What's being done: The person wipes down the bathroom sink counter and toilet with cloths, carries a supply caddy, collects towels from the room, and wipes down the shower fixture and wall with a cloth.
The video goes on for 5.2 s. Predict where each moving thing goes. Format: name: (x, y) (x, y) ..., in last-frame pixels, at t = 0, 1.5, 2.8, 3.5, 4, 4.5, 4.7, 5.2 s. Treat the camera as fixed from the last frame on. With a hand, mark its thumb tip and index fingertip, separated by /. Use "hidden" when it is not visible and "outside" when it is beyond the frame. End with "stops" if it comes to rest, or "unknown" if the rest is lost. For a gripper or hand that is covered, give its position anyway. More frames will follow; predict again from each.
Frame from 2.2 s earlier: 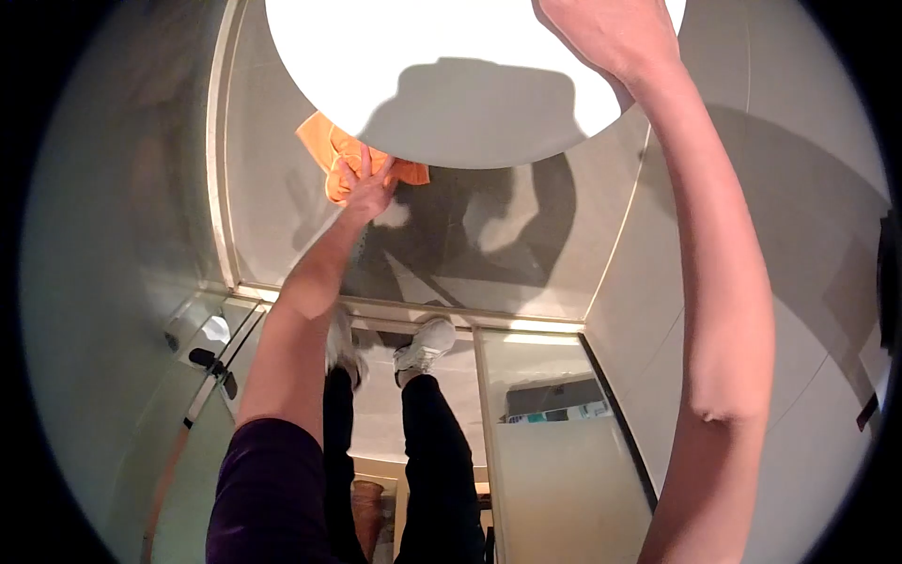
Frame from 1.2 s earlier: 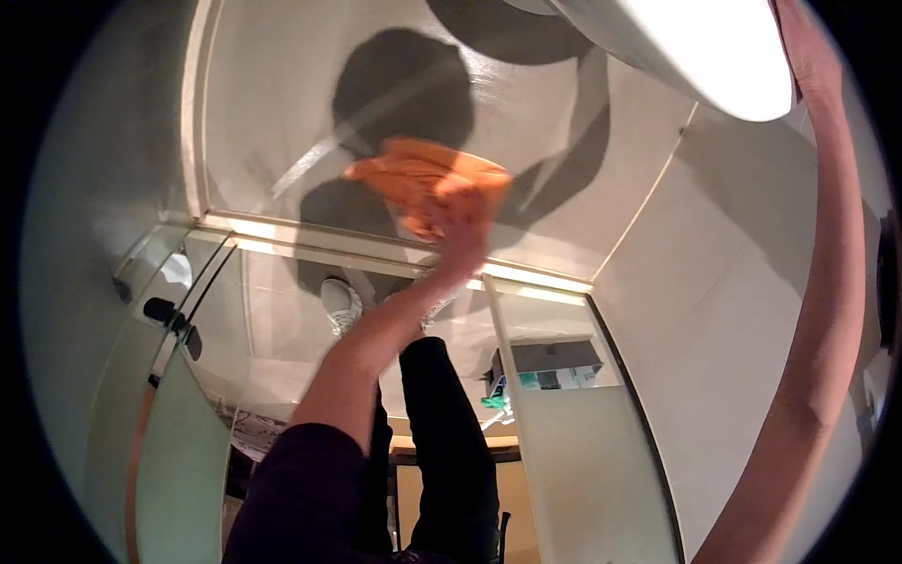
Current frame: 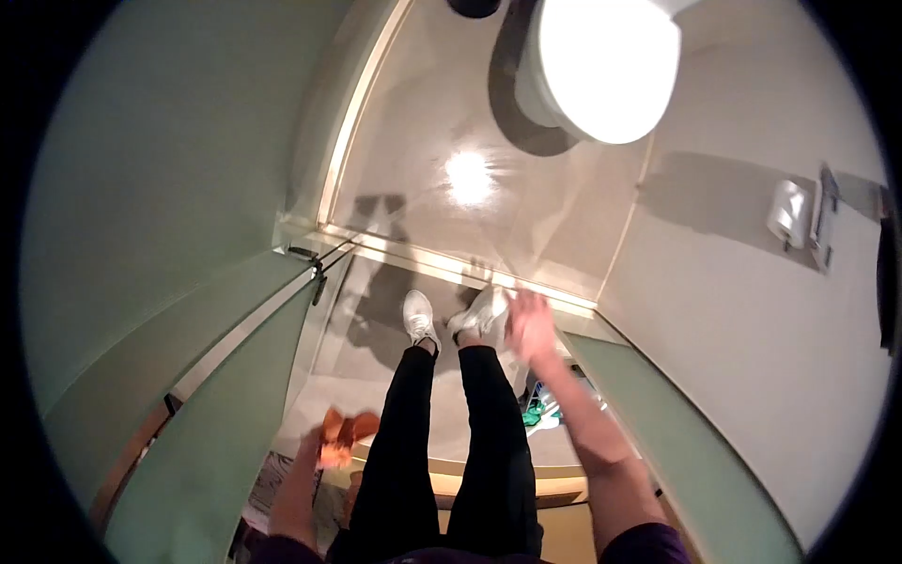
orange cloth: (345, 434) outside (562, 531) (522, 537) outside (312, 553) (281, 553) (200, 511)
black caddy of cleaning supplies: (544, 406) (544, 406) (571, 406) (572, 472) (555, 479) (387, 480) (275, 485) (143, 496)
frosted glass door with handle: (211, 451) outside (405, 553) outside outside outside hidden hidden
left hand: (319, 407)/(329, 412) outside outside/(569, 556) (521, 547)/(504, 523) outside (302, 556)/(303, 549) (273, 555)/(270, 546) (193, 510)/(190, 501)
right hand: (515, 317)/(513, 288) (544, 523)/(542, 516) (558, 424)/(567, 414) (560, 482)/(571, 474) (548, 500)/(560, 485) (374, 507)/(384, 492) (271, 511)/(270, 500) (138, 508)/(131, 497)

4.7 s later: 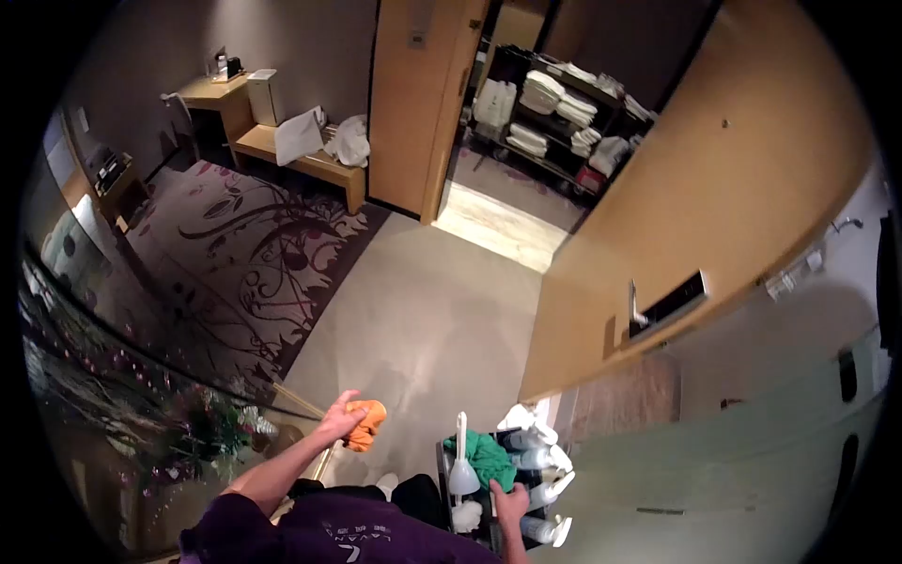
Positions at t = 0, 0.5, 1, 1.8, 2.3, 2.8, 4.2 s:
orange cloth: (365, 424) (430, 322) (496, 198) (528, 116) (511, 60) (499, 58) (519, 102)
black caddy of cleaning supplies: (499, 486) (525, 281) (543, 168) (553, 95) (530, 41) (523, 34) (524, 35)
left hand: (366, 413)/(358, 397) (434, 311)/(437, 307) (503, 191)/(502, 192) (530, 111)/(529, 114) (515, 57)/(509, 60) (500, 58)/(495, 57) (519, 101)/(513, 100)
right hand: (492, 484)/(506, 490) (516, 269)/(531, 277) (536, 164)/(549, 169) (550, 91)/(555, 94) (525, 42)/(528, 42) (514, 30)/(518, 29) (504, 83)/(501, 82)

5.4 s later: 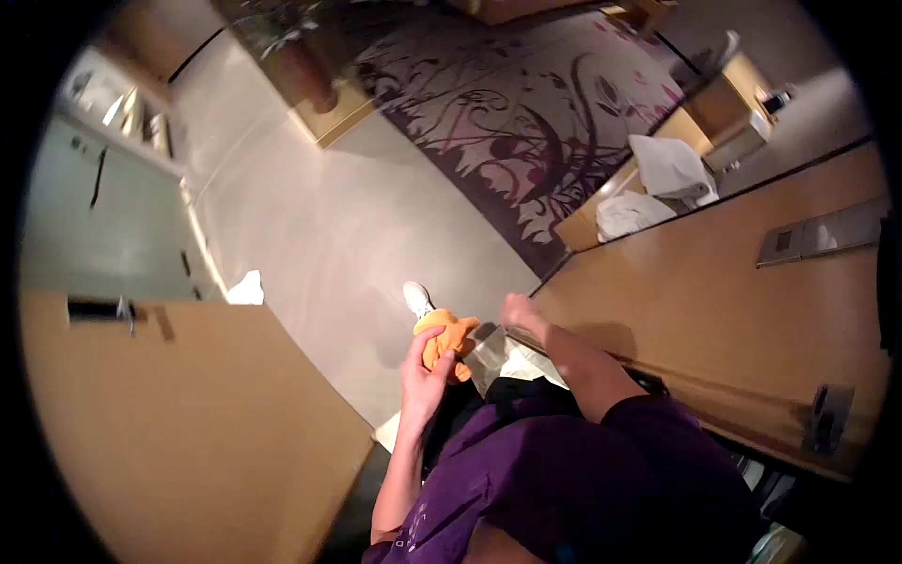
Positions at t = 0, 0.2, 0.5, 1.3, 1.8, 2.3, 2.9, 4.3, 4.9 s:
orange cloth: (445, 343) (431, 259) (417, 146) (532, 93) (462, 114) (498, 125) (354, 106) (155, 245) (230, 220)
crumpled white towel: (631, 216) (631, 216) (631, 216) (631, 216) (652, 228) (654, 225) (616, 54) (169, 83) (160, 86)
wooden door with electronic lock: (190, 423) (190, 423) (190, 423) (190, 423) (190, 423) (190, 423) (190, 423) (159, 480) (239, 502)
left hand: (449, 352)/(443, 329) (427, 273)/(427, 250) (410, 171)/(425, 157) (519, 93)/(526, 90) (452, 105)/(449, 109) (472, 117)/(472, 113) (353, 98)/(356, 102) (153, 255)/(131, 275) (242, 233)/(228, 271)
right hand: (506, 313)/(508, 311) (511, 293)/(511, 293) (534, 257)/(536, 257) (645, 221)/(647, 219) (663, 228)/(684, 223) (656, 232)/(663, 232) (605, 11)/(596, 33) (151, 56)/(147, 86) (154, 65)/(149, 91)

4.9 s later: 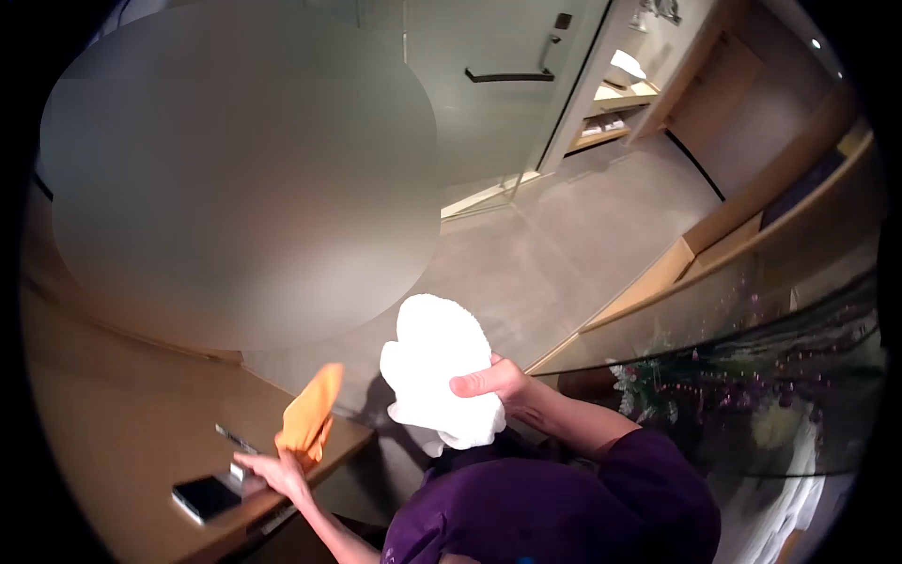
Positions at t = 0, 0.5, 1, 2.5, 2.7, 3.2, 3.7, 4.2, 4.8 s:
orange cloth: (309, 419) (272, 544) hidden (211, 202) (208, 187) (193, 153) (159, 137) (157, 131) (134, 97)
crumpled white towel: (440, 369) (436, 406) (357, 314) (221, 89) (231, 111) (253, 121) (225, 131) stops
wooden door with electronic lock: (127, 409) (150, 488) (121, 410) (121, 410) (121, 410) hidden hidden hidden hidden
left hand: (277, 450)/(234, 453) (231, 555)/(209, 550) (199, 532)/(189, 536) (210, 192)/(215, 196) (205, 181)/(211, 186) (181, 157)/(187, 160) (150, 136)/(156, 138) (150, 140)/(152, 142) (144, 129)/(144, 129)
right hand: (454, 385)/(424, 358) (457, 404)/(417, 362) (325, 297)/(324, 284) (220, 49)/(220, 52) (225, 71)/(224, 75) (251, 75)/(258, 82) (164, 122)/(163, 125) (160, 124)/(158, 123) (136, 100)/(131, 95)

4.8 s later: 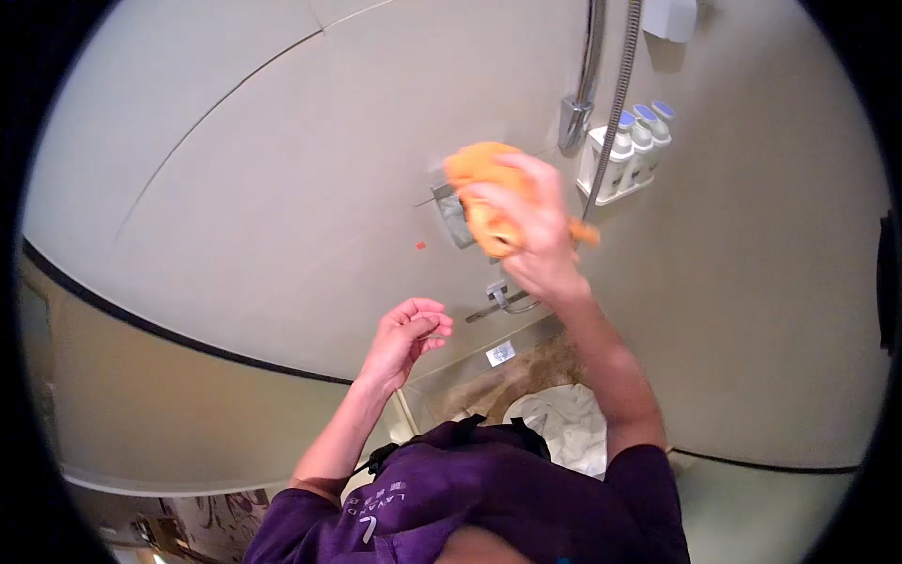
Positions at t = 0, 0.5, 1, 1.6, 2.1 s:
orange cloth: (493, 197) (485, 168) (503, 166) (500, 198) (514, 201)
left hand: (435, 314)/(441, 308) (410, 337)/(414, 329) (450, 327)/(454, 321) (476, 304)/(480, 300) (463, 327)/(469, 323)
right hand: (493, 216)/(481, 185) (486, 166)/(474, 149) (508, 172)/(488, 145) (508, 203)/(499, 187) (513, 209)/(509, 197)

